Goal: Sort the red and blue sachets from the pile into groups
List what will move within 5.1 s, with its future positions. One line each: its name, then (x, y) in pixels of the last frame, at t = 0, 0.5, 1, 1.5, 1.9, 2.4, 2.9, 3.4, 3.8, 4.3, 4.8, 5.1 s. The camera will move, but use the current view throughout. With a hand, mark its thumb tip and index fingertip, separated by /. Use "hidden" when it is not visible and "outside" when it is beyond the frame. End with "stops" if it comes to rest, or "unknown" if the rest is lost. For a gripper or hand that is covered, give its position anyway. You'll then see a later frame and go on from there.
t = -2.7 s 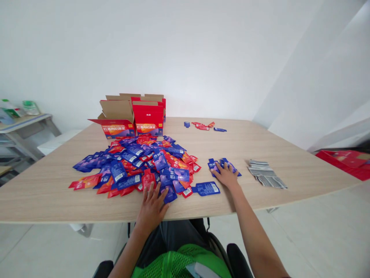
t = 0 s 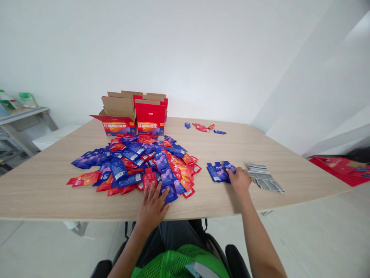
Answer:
blue sachet: (213, 173) (210, 170) (205, 174) (208, 170) (209, 171) (209, 171) (209, 171) (209, 171) (209, 171) (209, 171) hidden hidden
blue sachet: (170, 193) (170, 193) (170, 193) (170, 193) (170, 193) (167, 192) (203, 182) (218, 172) (217, 171) (217, 171) hidden hidden
blue sachet: (179, 186) (179, 186) (179, 186) (179, 186) (179, 186) (179, 186) (179, 186) (179, 186) (180, 187) (181, 190) (211, 174) (226, 170)
left hand: (167, 202)/(169, 189) (166, 202)/(169, 189) (167, 202)/(169, 189) (167, 202)/(169, 189) (167, 203)/(169, 189) (163, 200)/(165, 187) (162, 198)/(160, 184) (162, 197)/(163, 184) stops
right hand: (228, 169)/(234, 171) (208, 174)/(212, 169) (205, 178)/(209, 176) (209, 176)/(208, 171) (194, 177)/(194, 170) (171, 199)/(163, 188) (205, 185)/(199, 178) (227, 178)/(217, 170) (184, 192)/(179, 180) (181, 196)/(175, 190) (226, 174)/(220, 169) (232, 173)/(226, 166)

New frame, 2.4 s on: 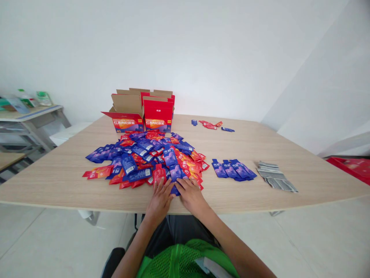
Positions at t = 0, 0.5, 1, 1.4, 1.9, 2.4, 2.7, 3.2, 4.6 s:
blue sachet: (176, 187) (213, 178) (227, 169) (227, 168) (227, 168) hidden hidden hidden hidden
blue sachet: (188, 182) (188, 182) (188, 182) (189, 183) (190, 186) (221, 171) (235, 168) (235, 169) hidden
blue sachet: (170, 158) (170, 158) (170, 158) (170, 158) (170, 158) (170, 158) (170, 158) (170, 158) (230, 155)
left hand: (172, 194)/(174, 182) (171, 193)/(169, 179) (171, 192)/(172, 179) (171, 192)/(173, 180) (171, 192)/(173, 180) (171, 192)/(173, 180) (171, 192)/(173, 180) (171, 192)/(173, 180) (164, 190)/(161, 176)
right hand: (179, 194)/(172, 183) (214, 181)/(208, 175) (236, 176)/(225, 168) (193, 188)/(187, 176) (190, 192)/(184, 185) (236, 171)/(230, 167) (242, 171)/(236, 164) (217, 178)/(212, 171) (237, 162)/(233, 152)

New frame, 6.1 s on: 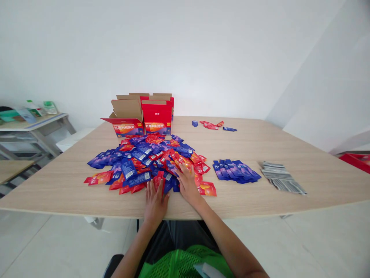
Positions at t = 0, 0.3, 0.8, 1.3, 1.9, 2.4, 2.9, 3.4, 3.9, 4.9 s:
blue sachet: (175, 165) (183, 165) (241, 167) (241, 169) (239, 169) (239, 169) hidden hidden hidden hidden
blue sachet: hidden hidden (185, 151) (185, 151) (185, 151) (186, 150) (213, 151) hidden hidden hidden
blue sachet: hidden hidden hidden hidden hidden hidden (186, 152) (186, 152) (206, 146) (224, 153)
right hand: (180, 178)/(173, 170) (197, 169)/(190, 163) (248, 171)/(241, 165) (242, 169)/(237, 163) (185, 158)/(184, 150) (189, 153)/(187, 151) (216, 153)/(215, 154) (192, 156)/(188, 148) (214, 145)/(209, 142) (223, 153)/(226, 151)

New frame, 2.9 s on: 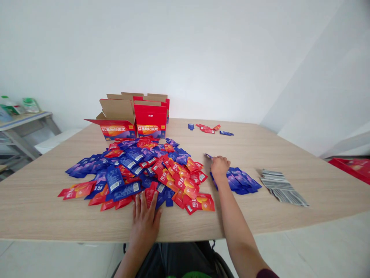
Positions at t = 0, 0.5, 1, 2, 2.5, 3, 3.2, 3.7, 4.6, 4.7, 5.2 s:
blue sachet: (182, 158) (181, 159) (203, 152) (222, 160) stops
right hand: (214, 160)/(212, 161) (188, 164)/(184, 155) (212, 151)/(206, 149) (221, 159)/(224, 157) (213, 160)/(216, 160) (206, 163)/(208, 160) (208, 162)/(208, 159) (217, 160)/(215, 157) (182, 163)/(182, 164) (184, 159)/(184, 161) (185, 157)/(189, 159)

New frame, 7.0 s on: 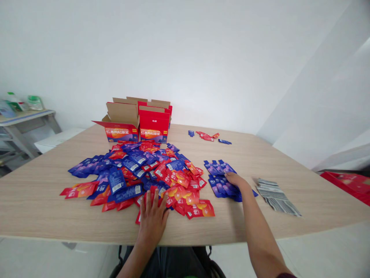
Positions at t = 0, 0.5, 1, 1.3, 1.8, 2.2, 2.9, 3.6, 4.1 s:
blue sachet: (176, 165) (176, 165) (176, 166) (183, 163) (224, 163) (224, 165) stops
right hand: (223, 169)/(225, 166) (191, 163)/(186, 158) (175, 169)/(172, 163) (184, 163)/(184, 163) (227, 157)/(227, 161) (226, 163)/(227, 164) (213, 168)/(218, 163) (199, 161)/(196, 161) (173, 165)/(174, 161)

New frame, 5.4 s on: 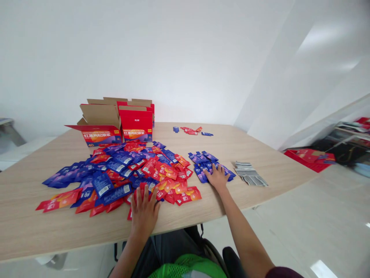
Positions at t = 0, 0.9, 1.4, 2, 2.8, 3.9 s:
blue sachet: (227, 174) (227, 172) (229, 173) (176, 174) (174, 164) (223, 171)
left hand: (157, 201)/(155, 189) (160, 203)/(158, 190) (189, 222)/(185, 218) (173, 166)/(179, 165) (183, 169)/(179, 175) (176, 166)/(180, 168)
right hand: (206, 169)/(214, 164) (222, 178)/(219, 172) (236, 183)/(231, 173) (181, 189)/(179, 178) (181, 172)/(180, 180) (224, 170)/(226, 169)

